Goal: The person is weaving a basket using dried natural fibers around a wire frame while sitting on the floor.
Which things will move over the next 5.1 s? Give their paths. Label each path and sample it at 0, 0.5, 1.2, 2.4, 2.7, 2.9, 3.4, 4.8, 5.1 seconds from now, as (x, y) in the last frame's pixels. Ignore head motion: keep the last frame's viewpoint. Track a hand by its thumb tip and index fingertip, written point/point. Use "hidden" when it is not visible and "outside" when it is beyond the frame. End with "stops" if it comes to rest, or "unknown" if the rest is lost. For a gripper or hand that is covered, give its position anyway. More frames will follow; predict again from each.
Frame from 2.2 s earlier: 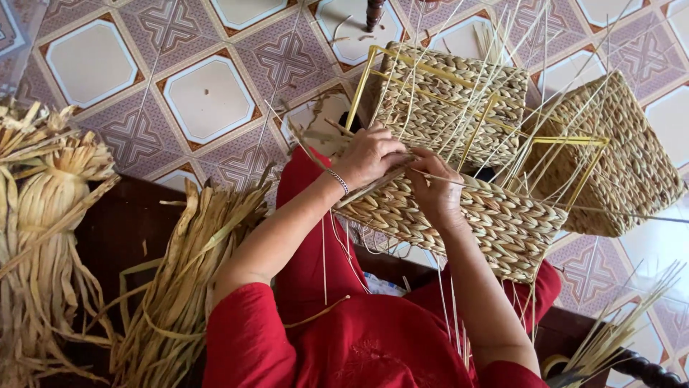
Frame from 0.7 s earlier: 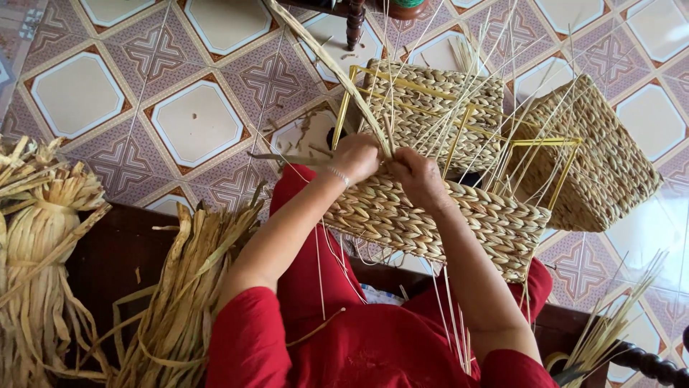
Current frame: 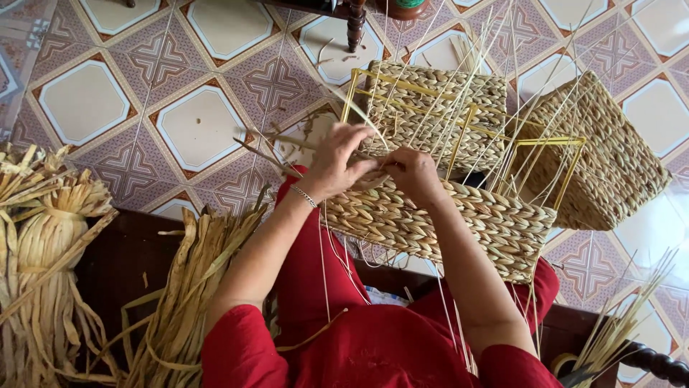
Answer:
dried fiber weaving strands: (366, 164) (358, 162) (353, 123) (353, 165) (353, 166) (356, 161) (342, 127) (345, 168) (345, 168)
left hand: (370, 157)/(372, 142) (357, 170)/(353, 157) (369, 147)/(371, 145) (346, 159)/(346, 150) (343, 156)/(337, 156) (348, 168)/(334, 163) (353, 140)/(352, 140) (339, 159)/(346, 151) (339, 165)/(342, 150)
right hand: (386, 165)/(385, 162) (387, 151)/(396, 135) (383, 162)/(383, 156) (376, 155)/(377, 156) (379, 147)/(384, 149) (381, 145)/(384, 140) (370, 158)/(371, 153) (363, 152)/(369, 154) (364, 155)/(368, 156)

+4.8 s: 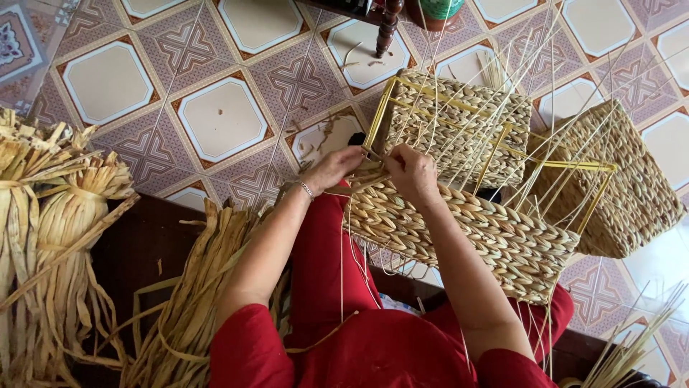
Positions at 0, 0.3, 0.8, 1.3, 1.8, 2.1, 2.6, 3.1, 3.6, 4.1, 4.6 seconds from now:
dried fiber weaving strands: (366, 170) (366, 171) (370, 171) (368, 158) (377, 133) (383, 126) (369, 128) (355, 131) (345, 149) (365, 128) (371, 134)
left hand: (361, 161)/(368, 153) (360, 167)/(364, 152) (364, 180)/(362, 172) (363, 149)/(362, 144) (367, 145)/(369, 135) (372, 143)/(379, 133) (355, 134)/(357, 122) (342, 123)/(340, 132) (310, 112)/(327, 126) (361, 162)/(348, 161) (372, 164)/(360, 148)
right hand: (388, 157)/(393, 159) (388, 159)/(393, 161) (390, 153)/(402, 138) (378, 160)/(375, 154) (385, 148)/(396, 138) (387, 144)/(389, 149) (381, 156)/(382, 141) (379, 157)/(377, 141) (374, 152)/(372, 140) (371, 144)/(372, 142) (379, 142)/(379, 139)

